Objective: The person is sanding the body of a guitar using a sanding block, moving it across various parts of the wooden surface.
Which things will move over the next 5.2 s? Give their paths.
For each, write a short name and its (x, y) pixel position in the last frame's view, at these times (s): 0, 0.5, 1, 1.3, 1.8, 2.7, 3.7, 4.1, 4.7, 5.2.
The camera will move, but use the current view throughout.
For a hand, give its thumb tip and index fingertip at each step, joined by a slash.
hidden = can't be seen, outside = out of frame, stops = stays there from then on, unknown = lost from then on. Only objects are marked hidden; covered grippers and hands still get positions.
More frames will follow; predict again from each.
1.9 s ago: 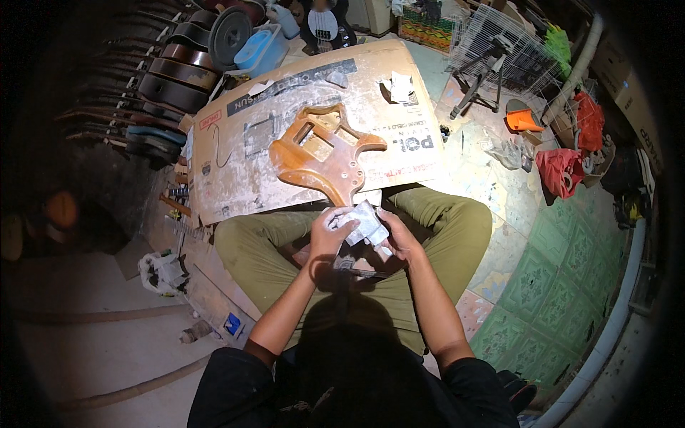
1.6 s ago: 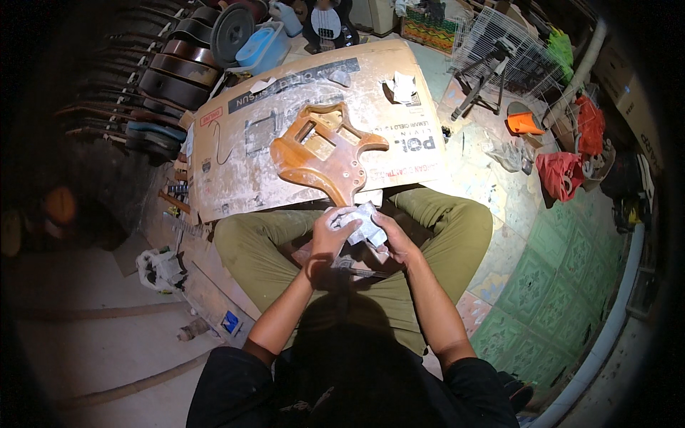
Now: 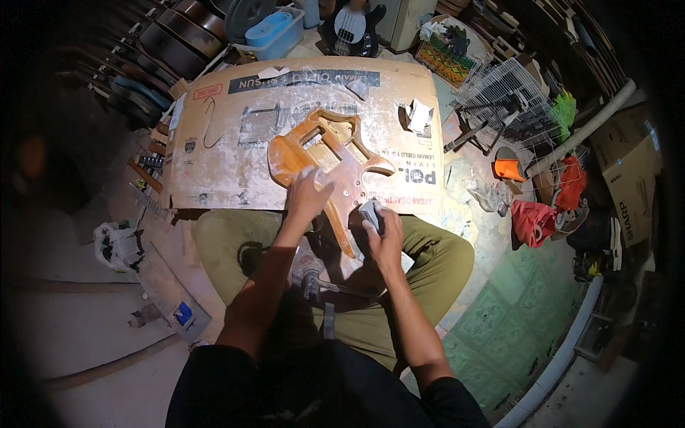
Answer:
sanding block with sandpaper: (370, 214) (368, 164) (367, 192) (365, 193) (365, 164) (362, 170) (360, 159) (352, 159) (349, 214) (346, 184)
left hand: (333, 185)/(319, 169) (329, 153)/(309, 143) (330, 152)/(308, 141) (329, 151)/(309, 137) (328, 153)/(306, 140) (331, 155)/(308, 139) (331, 152)/(308, 138) (330, 152)/(307, 139) (327, 148)/(310, 136) (325, 145)/(313, 137)
right hand: (367, 223)/(377, 211) (367, 191)/(367, 178) (364, 198)/(362, 184) (362, 195)/(361, 183) (363, 190)/(362, 177) (359, 199)/(359, 186) (357, 189)/(356, 175) (350, 183)/(351, 172) (348, 215)/(345, 205) (346, 196)/(346, 186)

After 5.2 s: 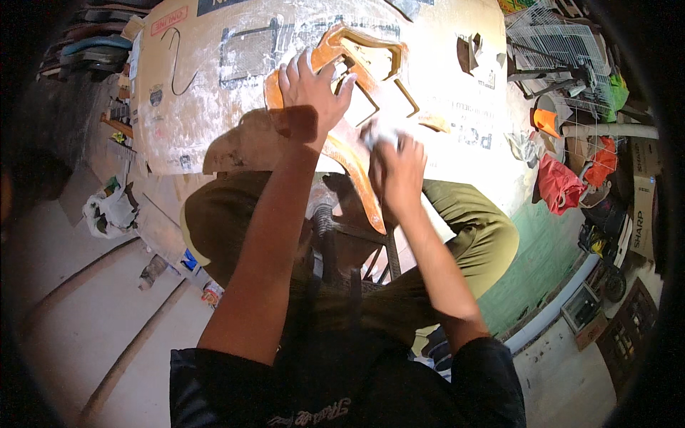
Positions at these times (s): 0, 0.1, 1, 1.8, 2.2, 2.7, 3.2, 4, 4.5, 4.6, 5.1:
sanding block with sandpaper: (380, 137) (393, 92) (379, 130) (379, 175) (380, 196) (380, 223) (373, 185) (411, 222) (427, 215) (428, 214) (418, 222)
left hand: (351, 79)/(330, 64) (349, 79)/(330, 64) (341, 78)/(327, 61) (341, 76)/(326, 59) (340, 77)/(325, 60) (340, 76)/(324, 62) (348, 76)/(325, 60) (369, 134)/(349, 88) (370, 182)/(353, 137) (369, 183)/(356, 141) (367, 187)/(357, 143)
right hand: (379, 153)/(379, 140) (387, 137)/(388, 124) (381, 164)/(378, 149) (379, 208)/(378, 196) (379, 223)/(380, 209) (373, 225)/(372, 216) (374, 222)/(371, 207) (403, 238)/(413, 223) (420, 219)/(428, 205) (422, 217)/(430, 203) (430, 217)/(421, 206)

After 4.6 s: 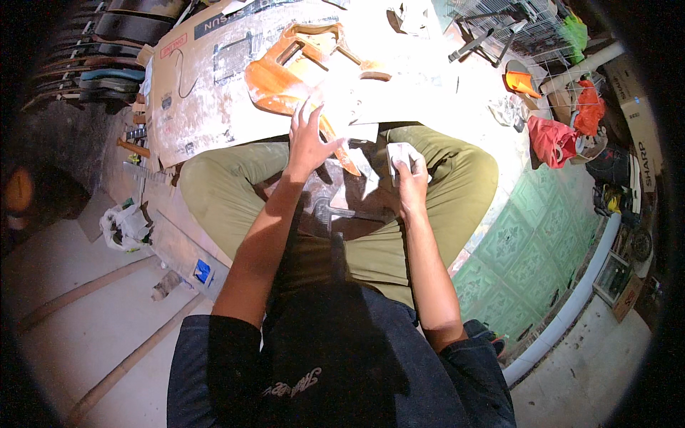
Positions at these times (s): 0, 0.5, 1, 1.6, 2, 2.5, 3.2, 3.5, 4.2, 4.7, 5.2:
sanding block with sandpaper: (402, 158) (392, 165) (391, 163) (381, 159) (364, 157) (361, 144) (363, 160) (361, 163) (351, 155) (349, 150) (346, 149)
left hand: (341, 141)/(321, 105) (339, 145)/(322, 106) (345, 138)/(325, 110) (353, 143)/(345, 129) (337, 105)/(301, 60) stops
right hand: (396, 162)/(402, 149) (401, 155)/(392, 150) (402, 154)/(391, 149) (374, 165)/(380, 150) (362, 173)/(358, 152) (362, 172)/(357, 152) (362, 171)/(355, 153) (359, 172)/(351, 154) (355, 173)/(345, 157) (350, 167)/(344, 153) (349, 167)/(342, 153)

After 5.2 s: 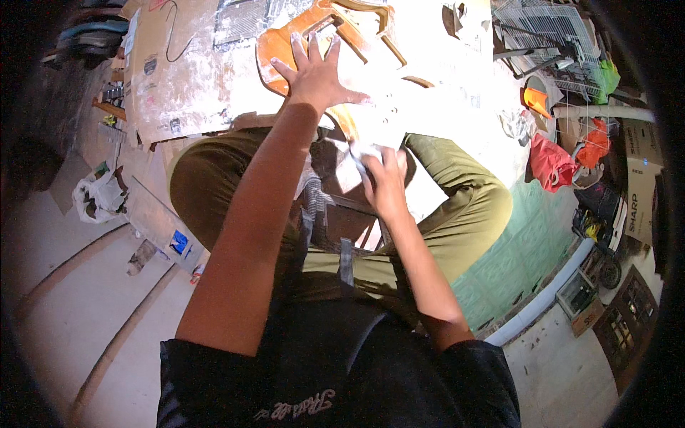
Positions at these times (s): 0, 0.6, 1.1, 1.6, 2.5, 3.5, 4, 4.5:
sanding block with sandpaper: (366, 155) (369, 170) (362, 139) (374, 165) (418, 178) (425, 166) stops
right hand: (365, 174)/(363, 160) (365, 178)/(362, 163) (365, 171)/(363, 157) (365, 170)/(364, 154) (409, 191)/(421, 172) (420, 175)/(431, 158) stops

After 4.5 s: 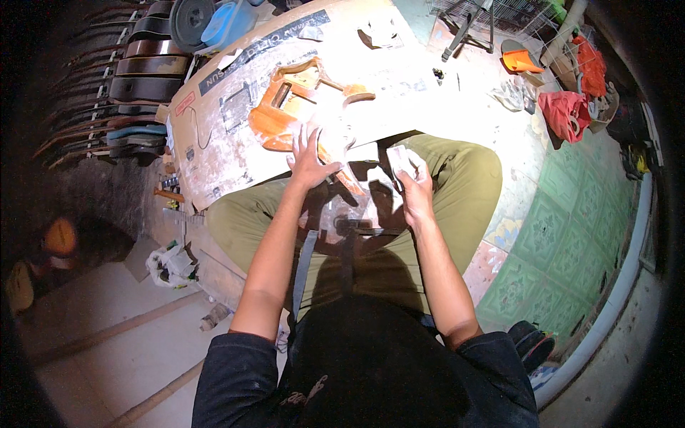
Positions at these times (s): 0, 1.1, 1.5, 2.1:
orange wooden guitar body: (306, 112) (309, 114) (296, 119) (292, 141)
left hand: (342, 172)/(315, 128) (309, 155)/(303, 122) (324, 144)/(294, 124) (367, 163)/(345, 142)
right hand: (396, 171)/(404, 154) (411, 165)/(403, 151) (412, 164)/(405, 149) (403, 164)/(387, 154)

